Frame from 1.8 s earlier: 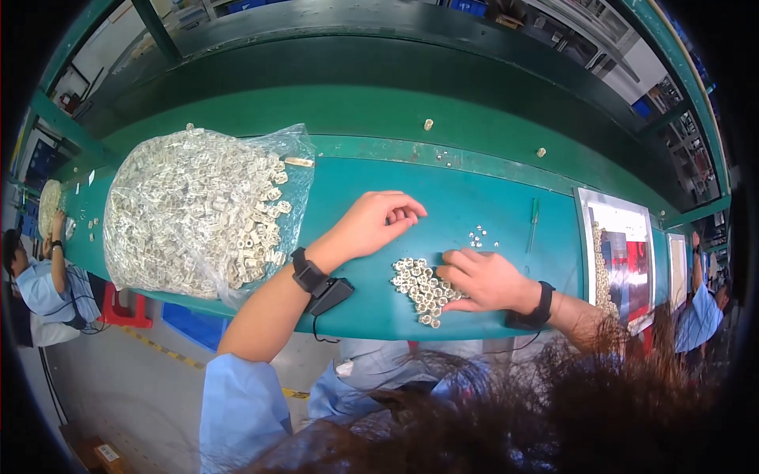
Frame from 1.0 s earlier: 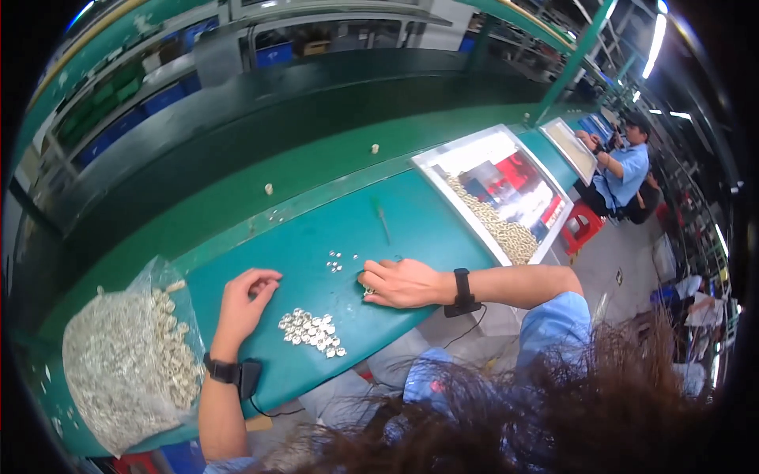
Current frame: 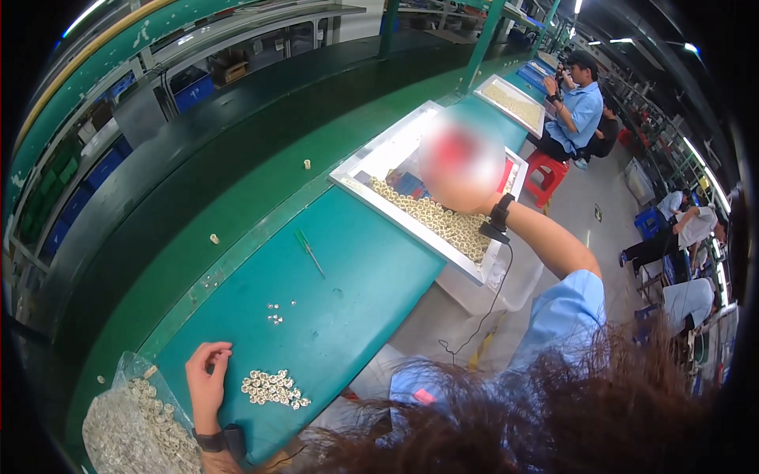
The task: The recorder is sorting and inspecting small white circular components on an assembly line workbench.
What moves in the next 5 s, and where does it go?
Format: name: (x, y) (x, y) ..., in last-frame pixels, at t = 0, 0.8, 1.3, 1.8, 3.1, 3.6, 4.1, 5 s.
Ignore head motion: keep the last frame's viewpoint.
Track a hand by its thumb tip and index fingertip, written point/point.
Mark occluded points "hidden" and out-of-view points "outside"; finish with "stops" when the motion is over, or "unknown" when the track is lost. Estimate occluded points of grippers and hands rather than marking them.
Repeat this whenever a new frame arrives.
second handful of white round components: (287, 392) (287, 392) (287, 392) (271, 379) hidden (409, 174) (417, 170) hidden
left hand: (223, 355)/(226, 348) (226, 353)/(229, 346) (237, 347)/(239, 337) (240, 342)/(242, 332) (229, 350)/(238, 343) (228, 355)/(237, 348) unknown
right hand: (433, 196)/(436, 184) (438, 197)/(429, 194) (335, 398)/(307, 336) (283, 387)/(274, 359) (366, 208)/(373, 190) (406, 172)/(417, 163) (411, 158)/(415, 159) (322, 313)/(300, 273)

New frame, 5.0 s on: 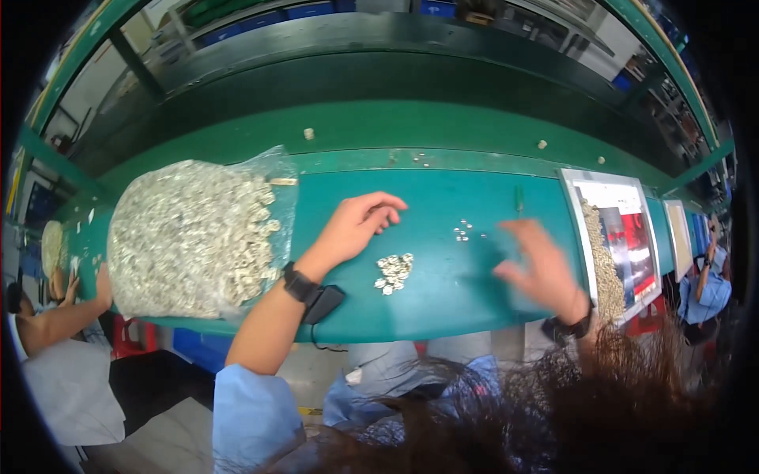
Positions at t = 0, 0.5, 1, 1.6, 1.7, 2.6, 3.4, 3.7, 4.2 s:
third handful of white round components: (394, 273) (401, 291) (517, 244) (593, 207) (598, 204) (588, 202) hidden hidden hidden
left hand: (384, 211)/(399, 209) (396, 203)/(409, 201) (380, 206)/(394, 207) (371, 219)/(381, 224) (373, 221)/(383, 226) (373, 226)/(386, 231) (391, 235)/(397, 233) (326, 261)/(327, 232) (213, 285)/(192, 268)
right hand: (494, 268)/(503, 224) (391, 302)/(389, 270) (416, 287)/(421, 271) (598, 197)/(604, 197) (595, 199)/(601, 198) (593, 187)/(588, 192) (582, 189)/(577, 178) (373, 266)/(356, 251) (252, 289)/(236, 271)

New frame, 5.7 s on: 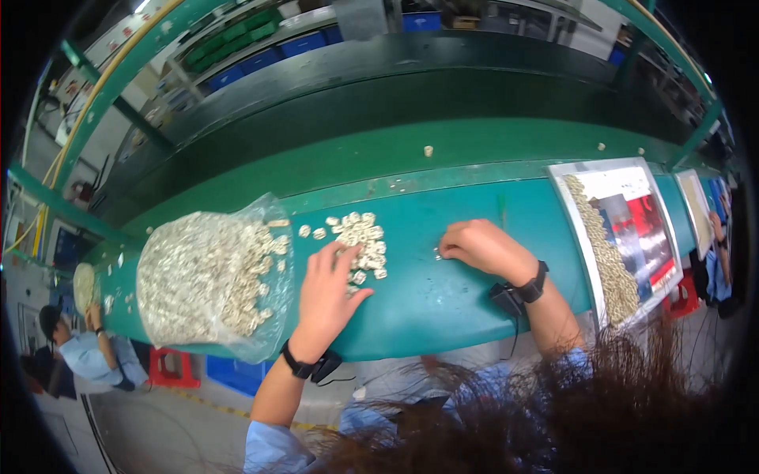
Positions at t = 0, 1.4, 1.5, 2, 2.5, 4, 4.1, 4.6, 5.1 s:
left hand: (366, 295)/(351, 248) (406, 326)/(403, 310) (407, 328)/(405, 312) (402, 327)/(408, 312) (402, 323)/(405, 310) (414, 333)/(411, 319) (413, 334)/(408, 321) stops
right hand: (446, 258)/(443, 252) (442, 285)/(439, 281) (442, 292)/(441, 287) (445, 298)/(448, 292) (444, 298)/(437, 293) (431, 316)/(427, 309) (430, 316)/(427, 308) (431, 320)/(425, 309) (425, 327)/(421, 316)

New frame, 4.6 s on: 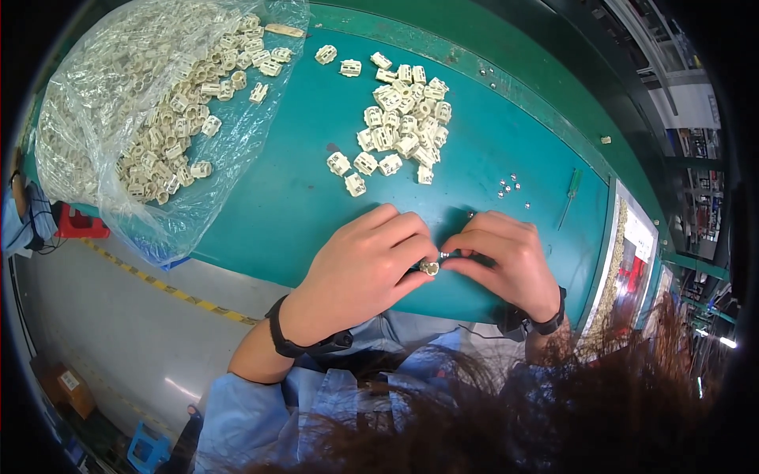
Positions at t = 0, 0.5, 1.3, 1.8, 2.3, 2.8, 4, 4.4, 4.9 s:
white plastic housing: (429, 268) (430, 268) (425, 269) (439, 281) stops
white plastic housing: (356, 185) (356, 185) (356, 185) (356, 185) (356, 185) (356, 185) (430, 248) (429, 248) (430, 256)
small metal contact: (445, 255) (445, 270) (429, 274) hidden hidden hidden hidden hidden hidden
small metal contact: hidden hidden hidden hidden hidden hidden (452, 245) (436, 249) (426, 251)
left hand: (422, 276)/(425, 262) (422, 278)/(425, 263) (417, 279)/(423, 264) (425, 368)/(443, 339) (463, 350)/(473, 316) (411, 303)/(410, 273) (417, 257)/(422, 241) (418, 257)/(422, 240) unknown
right hand: (449, 266)/(452, 250) (446, 276)/(451, 262) (435, 285)/(440, 268) (482, 243)/(486, 229) (482, 243)/(478, 235) (476, 244)/(471, 236) (458, 256)/(459, 241) (440, 256)/(445, 244) (433, 261)/(436, 248)

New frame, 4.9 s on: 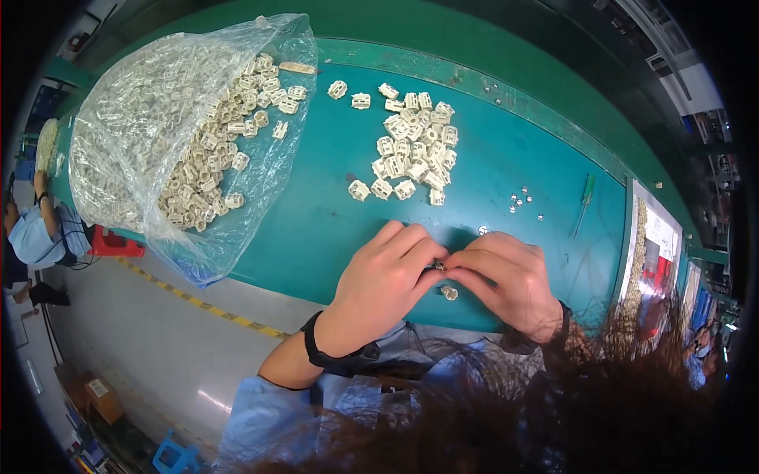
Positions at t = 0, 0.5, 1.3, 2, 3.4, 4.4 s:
white plastic housing: (444, 271) (446, 279) (447, 288) stops
white plastic housing: (358, 190) (358, 190) (352, 223) (434, 254) (436, 258) (436, 262)
small metal contact: (483, 230) (483, 230) (481, 226) hidden (466, 249) (440, 265)
right hand: (450, 275)/(451, 264) (492, 237)/(492, 221) (485, 238)/(484, 229) (484, 246)/(476, 239) (472, 255)/(471, 242) (448, 275)/(448, 258)

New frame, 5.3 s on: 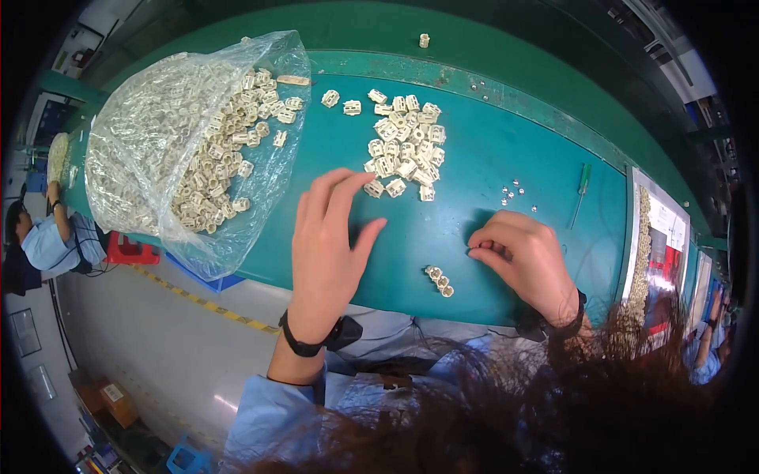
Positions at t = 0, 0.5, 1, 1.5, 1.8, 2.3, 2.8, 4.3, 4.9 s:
white plastic housing: (374, 187) (377, 212) (407, 230) (435, 247) (432, 250) (432, 251) (438, 270) stops
white plastic housing: (395, 187) (395, 187) (395, 187) (395, 187) (395, 187) (395, 187) (395, 187) (411, 220) (429, 238)
small metal contact: hidden (472, 248) (467, 248) (447, 250) (438, 252) (438, 252) hidden hidden hidden
small metal contact: hidden hidden hidden hidden hidden hidden (512, 193) (505, 252) (466, 241)
left hand: (379, 223)/(379, 191) (380, 222)/(381, 206) (428, 243)/(435, 229) (430, 257)/(429, 237) (433, 259)/(432, 241) (433, 259)/(432, 240) (420, 268)/(436, 257) (407, 225)/(411, 210) (427, 248)/(433, 228)
right hand: (475, 255)/(477, 242) (478, 253)/(477, 242) (474, 253)/(475, 244) (451, 257)/(455, 246) (446, 259)/(448, 245) (447, 259)/(445, 244) (514, 202)/(512, 189) (507, 260)/(508, 248) (472, 250)/(470, 237)

